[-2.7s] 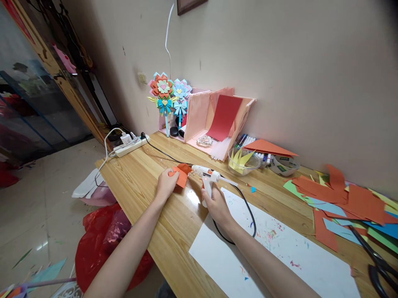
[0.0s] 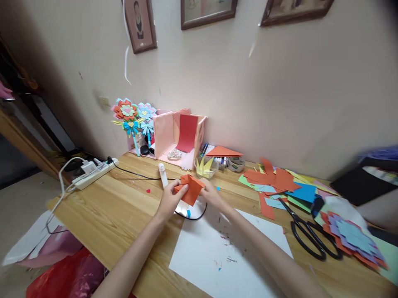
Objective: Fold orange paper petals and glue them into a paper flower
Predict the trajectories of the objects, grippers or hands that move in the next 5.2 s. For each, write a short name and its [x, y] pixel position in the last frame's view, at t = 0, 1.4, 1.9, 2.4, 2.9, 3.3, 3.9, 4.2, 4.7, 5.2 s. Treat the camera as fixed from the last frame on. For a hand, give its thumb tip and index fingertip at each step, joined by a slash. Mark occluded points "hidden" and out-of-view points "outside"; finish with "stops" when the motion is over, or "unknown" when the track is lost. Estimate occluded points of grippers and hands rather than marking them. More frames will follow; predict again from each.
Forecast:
folded orange paper petal: [190, 189] [214, 206] [214, 206] [211, 200] [213, 201] [209, 193] [146, 163] [147, 165] [160, 169] [164, 171]
white hot glue gun: [163, 174] [163, 174] [163, 174] [163, 174] [163, 174] [163, 174] [163, 174] [164, 173] [189, 180] [187, 184]
left hand: [188, 185]/[188, 188] [217, 201]/[215, 201] [217, 200]/[216, 200] [212, 196]/[209, 198] [213, 199]/[209, 203] [204, 189]/[202, 193] [140, 166]/[142, 166] [141, 167]/[144, 170] [153, 170]/[155, 169] [158, 171]/[159, 170]
right hand: [194, 184]/[193, 186] [218, 205]/[221, 209] [218, 207]/[216, 207] [220, 204]/[221, 206] [224, 193]/[221, 194] [226, 191]/[223, 205] [174, 177]/[173, 179] [160, 179]/[161, 179] [187, 190]/[186, 190] [185, 193]/[183, 192]

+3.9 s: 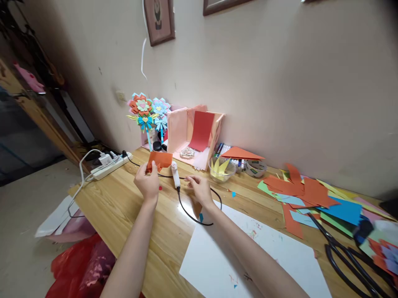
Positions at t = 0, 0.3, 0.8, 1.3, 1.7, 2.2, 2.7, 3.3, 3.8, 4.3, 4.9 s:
folded orange paper petal: [160, 161] [161, 162] [173, 168] [177, 169] [177, 169] [177, 169] [178, 170] [179, 171] [179, 172] [170, 162] [210, 188]
white hot glue gun: [175, 174] [176, 171] [204, 182] [201, 186] [201, 186] [201, 186] [203, 185] [205, 183] [205, 183] [181, 171] [178, 174]
left hand: [154, 163]/[155, 163] [154, 164]/[157, 167] [166, 168]/[168, 167] [171, 169]/[172, 169] [170, 169]/[172, 168] [170, 169]/[172, 169] [171, 170]/[173, 169] [172, 171]/[175, 170] [173, 171]/[175, 172] [167, 164]/[167, 163] [210, 187]/[209, 188]
right hand: [187, 177]/[185, 179] [172, 178]/[173, 177] [201, 192]/[199, 192] [198, 195]/[196, 194] [198, 195]/[196, 195] [198, 195]/[196, 195] [200, 194]/[198, 194] [201, 191]/[199, 192] [202, 190]/[201, 192] [177, 176]/[177, 176] [222, 199]/[217, 200]

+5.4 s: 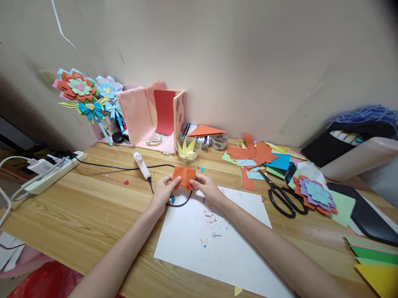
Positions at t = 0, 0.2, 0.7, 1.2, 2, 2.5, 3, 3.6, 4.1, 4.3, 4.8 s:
folded orange paper petal: [184, 178] [186, 178] [187, 180] [187, 181] stops
left hand: [184, 177]/[181, 180] [185, 178]/[183, 182] [186, 180]/[184, 183] [191, 186]/[187, 181] [193, 191]/[190, 184] [192, 190]/[188, 183] [190, 191]/[187, 185] [190, 190]/[187, 185] [190, 190]/[186, 184] [189, 189]/[186, 185] [189, 186]/[187, 180]
right hand: [190, 180]/[187, 180] [189, 181]/[187, 181] [188, 182]/[186, 178] [189, 181]/[189, 179] [194, 174]/[195, 185] [189, 181]/[189, 186] [197, 173]/[193, 180] [189, 182]/[190, 186] [196, 174]/[193, 181] [193, 177]/[192, 179] [190, 179]/[190, 184]

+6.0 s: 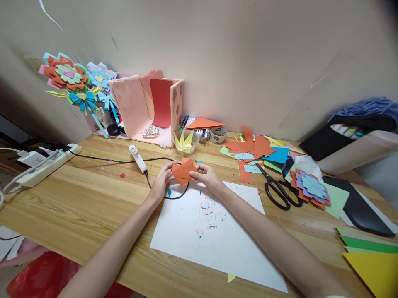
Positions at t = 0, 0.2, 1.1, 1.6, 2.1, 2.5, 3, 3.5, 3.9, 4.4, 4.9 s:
folded orange paper petal: [183, 171] [181, 175] [185, 185] [184, 181] [186, 185] [194, 194] [200, 196] stops
left hand: [173, 168]/[178, 163] [186, 176]/[185, 177] [190, 184]/[183, 190] [187, 179]/[187, 177] [189, 183]/[189, 184] [196, 193]/[192, 191] [194, 181]/[199, 178] [215, 157]/[219, 158] [215, 157]/[213, 161] [214, 155]/[214, 159] [208, 153]/[207, 157]
right hand: [190, 173]/[193, 174] [187, 178]/[191, 177] [190, 174]/[190, 175] [187, 175]/[187, 169] [188, 173]/[187, 177] [200, 161]/[200, 162] [207, 157]/[202, 160] [217, 156]/[206, 160] [215, 154]/[204, 160] [217, 153]/[204, 159] [212, 153]/[203, 160]

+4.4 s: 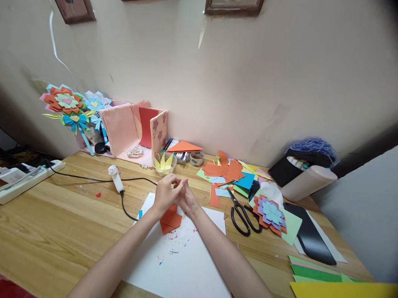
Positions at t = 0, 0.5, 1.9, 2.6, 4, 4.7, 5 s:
folded orange paper petal: [171, 219] [171, 219] [169, 221] [164, 192] [185, 179] stops
orange paper triangle: [183, 147] [183, 147] [183, 147] [183, 147] [181, 146] [180, 183] [174, 201]
left hand: [183, 181]/[183, 185] [179, 179]/[177, 182] [173, 221]/[175, 202] [166, 189]/[166, 185] [168, 193]/[172, 202] [158, 188]/[175, 200] [170, 199]/[172, 205]
right hand: [187, 178]/[177, 183] [183, 179]/[176, 184] [183, 179]/[181, 180] [171, 188]/[171, 183] [185, 150]/[182, 153] [192, 187]/[186, 183] [186, 213]/[180, 206]

